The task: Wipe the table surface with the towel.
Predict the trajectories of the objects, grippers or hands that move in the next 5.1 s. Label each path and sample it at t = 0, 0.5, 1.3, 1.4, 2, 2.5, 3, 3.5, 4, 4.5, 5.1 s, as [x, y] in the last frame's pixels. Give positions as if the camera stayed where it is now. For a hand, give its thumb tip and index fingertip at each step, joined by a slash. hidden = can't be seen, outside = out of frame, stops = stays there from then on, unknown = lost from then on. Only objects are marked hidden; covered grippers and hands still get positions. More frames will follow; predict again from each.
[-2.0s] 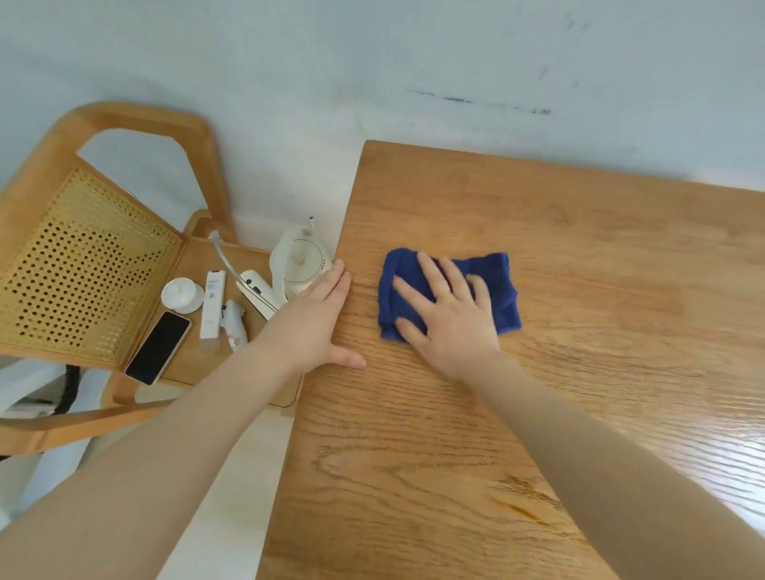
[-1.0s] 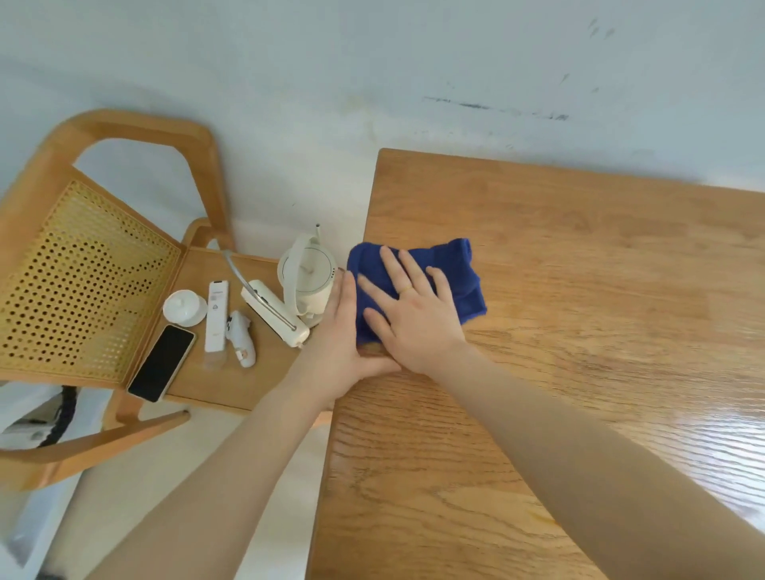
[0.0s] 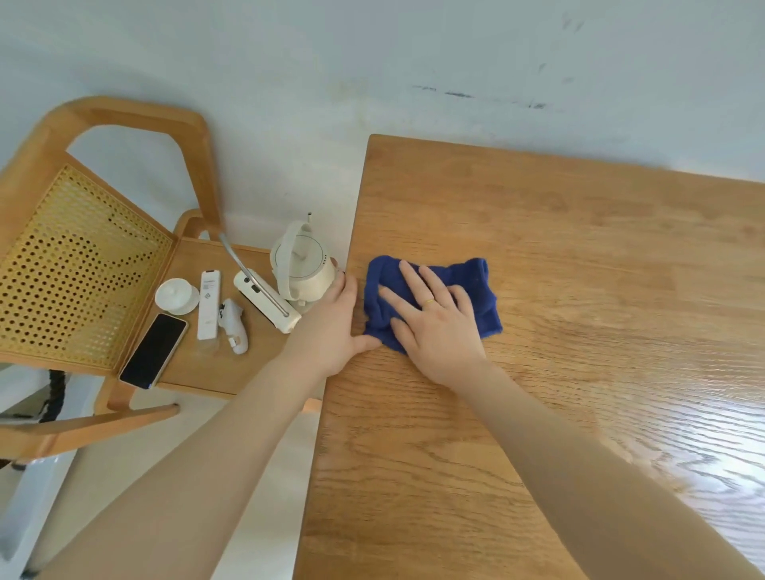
blue towel: [432, 300] [476, 278] [529, 239] [531, 232] [416, 299] [427, 297] [437, 286] [482, 287] [520, 294] [572, 324] [588, 345]
left hand: [385, 335]/[356, 261] [426, 317]/[398, 237] [487, 320]/[448, 235] [488, 319]/[446, 234] [379, 424]/[338, 324] [384, 422]/[360, 314] [380, 423]/[359, 315] [378, 414]/[368, 322] [473, 408]/[440, 334] [493, 468]/[455, 351] [493, 463]/[456, 349]
right hand: [395, 319]/[384, 296] [439, 289]/[431, 262] [495, 248]/[481, 228] [493, 233]/[488, 209] [369, 316]/[369, 278] [385, 300]/[387, 268] [396, 291]/[395, 259] [445, 290]/[438, 260] [484, 307]/[469, 277] [536, 331]/[518, 301] [543, 347]/[539, 309]

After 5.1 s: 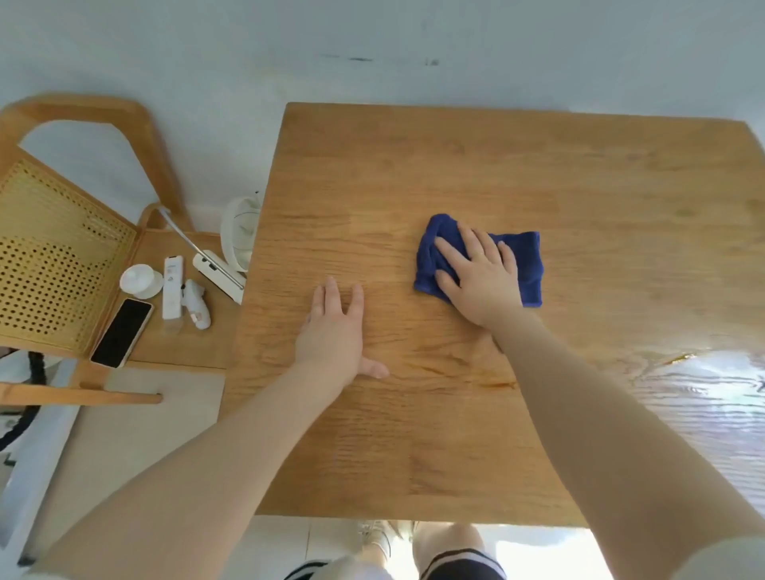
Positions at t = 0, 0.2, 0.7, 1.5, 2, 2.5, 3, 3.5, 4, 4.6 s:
blue towel: [478, 263] [472, 299] [492, 288] [544, 272] [565, 276] [585, 284] [611, 300] [620, 308] [652, 327] [675, 293]
left hand: [391, 368]/[356, 274] [391, 369]/[356, 274] [390, 371]/[355, 276] [511, 395]/[467, 284] [543, 399]/[488, 291] [543, 401]/[488, 293] [542, 400]/[487, 293] [554, 384]/[505, 289] [626, 391]/[582, 286] [634, 389]/[597, 283]
right hand: [439, 269]/[437, 238] [432, 305]/[428, 279] [456, 297]/[448, 271] [504, 285]/[496, 257] [534, 293]/[515, 268] [553, 303]/[532, 278] [574, 313]/[558, 284] [583, 315]/[568, 286] [611, 335]/[593, 303] [633, 303]/[616, 267]

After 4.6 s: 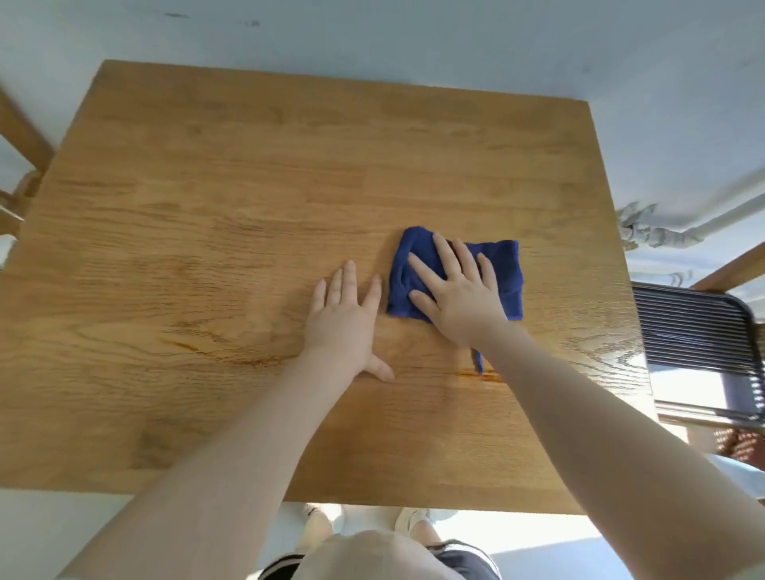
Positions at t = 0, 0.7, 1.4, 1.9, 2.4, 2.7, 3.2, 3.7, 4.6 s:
blue towel: [455, 276] [480, 271] [515, 289] [549, 300] [584, 317] [610, 310] [617, 337] [613, 382] [544, 348]
left hand: [399, 371]/[378, 264] [394, 376]/[377, 269] [445, 384]/[438, 267] [448, 388]/[439, 274] [462, 393]/[451, 278] [553, 412]/[532, 296] [566, 418]/[538, 303] [562, 441]/[532, 332] [463, 472]/[412, 369]
right hand: [410, 285]/[410, 248] [446, 284]/[431, 250] [491, 306]/[466, 269] [517, 313]/[499, 272] [552, 336]/[531, 296] [577, 329]/[560, 289] [585, 365]/[565, 318] [585, 410]/[570, 362] [505, 359]/[500, 315]

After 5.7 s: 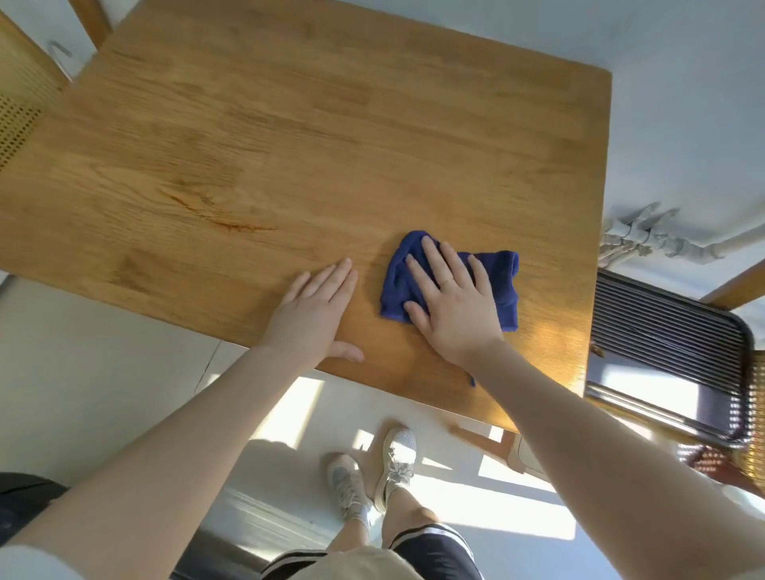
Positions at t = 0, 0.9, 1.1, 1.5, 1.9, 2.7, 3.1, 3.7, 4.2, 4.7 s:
blue towel: [449, 285] [409, 232] [393, 291] [370, 269] [330, 260] [294, 224] [271, 240] [249, 192] [234, 175] [218, 196]
left hand: [369, 352]/[357, 260] [348, 343]/[310, 255] [351, 339]/[312, 253] [282, 306]/[255, 237] [197, 288]/[146, 203] [201, 284]/[146, 196] [200, 283]/[147, 197] [202, 284]/[147, 197] [197, 282]/[143, 197] [102, 247]/[55, 192]
right hand: [408, 300]/[412, 260] [369, 244]/[368, 207] [354, 311]/[352, 276] [321, 269]/[333, 236] [282, 262]/[298, 236] [251, 218]/[264, 190] [227, 239]/[241, 212] [205, 195]/[212, 165] [191, 182]/[194, 156] [172, 215]/[180, 188]

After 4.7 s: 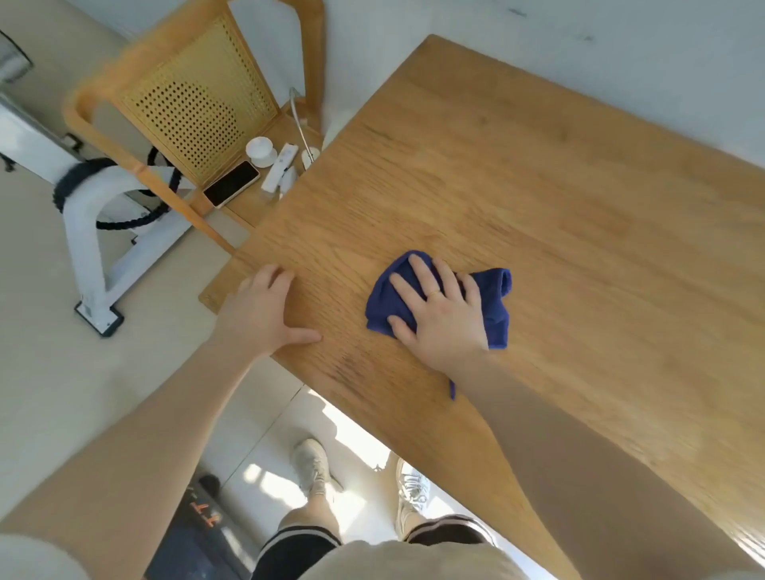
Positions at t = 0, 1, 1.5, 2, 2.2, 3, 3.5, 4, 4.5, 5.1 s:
blue towel: [439, 303] [370, 281] [308, 277] [272, 288] [293, 257] [263, 281] [365, 300] [337, 198] [404, 117] [415, 80]
left hand: [323, 330]/[292, 262] [276, 352]/[285, 294] [229, 315]/[239, 271] [221, 321]/[225, 268] [222, 321]/[223, 271] [195, 304]/[221, 261] [204, 299]/[234, 258] [258, 180]/[271, 157] [338, 84]/[355, 91] [419, 14]/[436, 41]
right hand: [393, 315]/[398, 281] [324, 276]/[348, 244] [262, 286]/[282, 254] [231, 298]/[243, 267] [250, 260]/[272, 233] [212, 292]/[231, 261] [318, 284]/[350, 257] [291, 195]/[312, 172] [369, 102]/[390, 93] [368, 90]/[379, 102]

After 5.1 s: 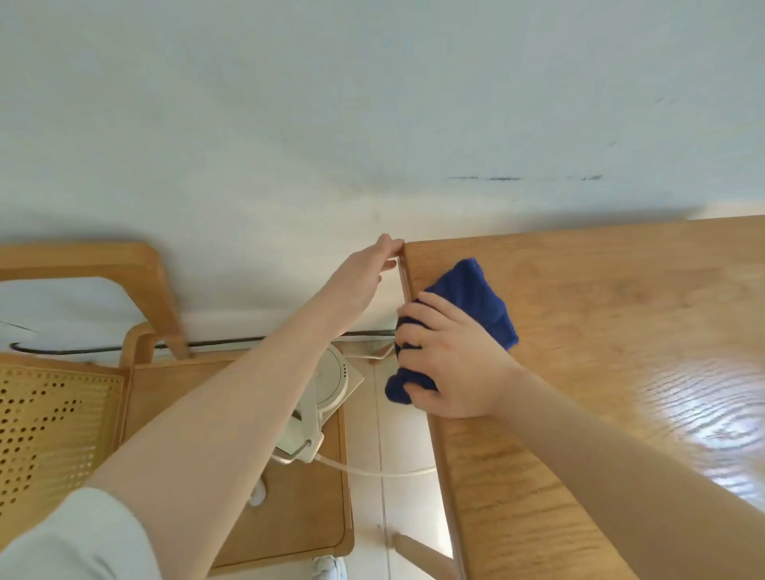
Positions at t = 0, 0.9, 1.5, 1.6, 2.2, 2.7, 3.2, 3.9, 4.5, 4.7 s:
blue towel: [454, 326] [469, 412] [513, 572] outside outside outside outside outside outside outside
left hand: [385, 234]/[408, 242] [421, 285]/[399, 244] [434, 382]/[433, 354] [462, 409]/[441, 363] [475, 447]/[414, 384] outside outside outside outside outside
right hand: [404, 382]/[411, 372] [427, 489]/[434, 477] outside outside outside outside outside outside outside outside

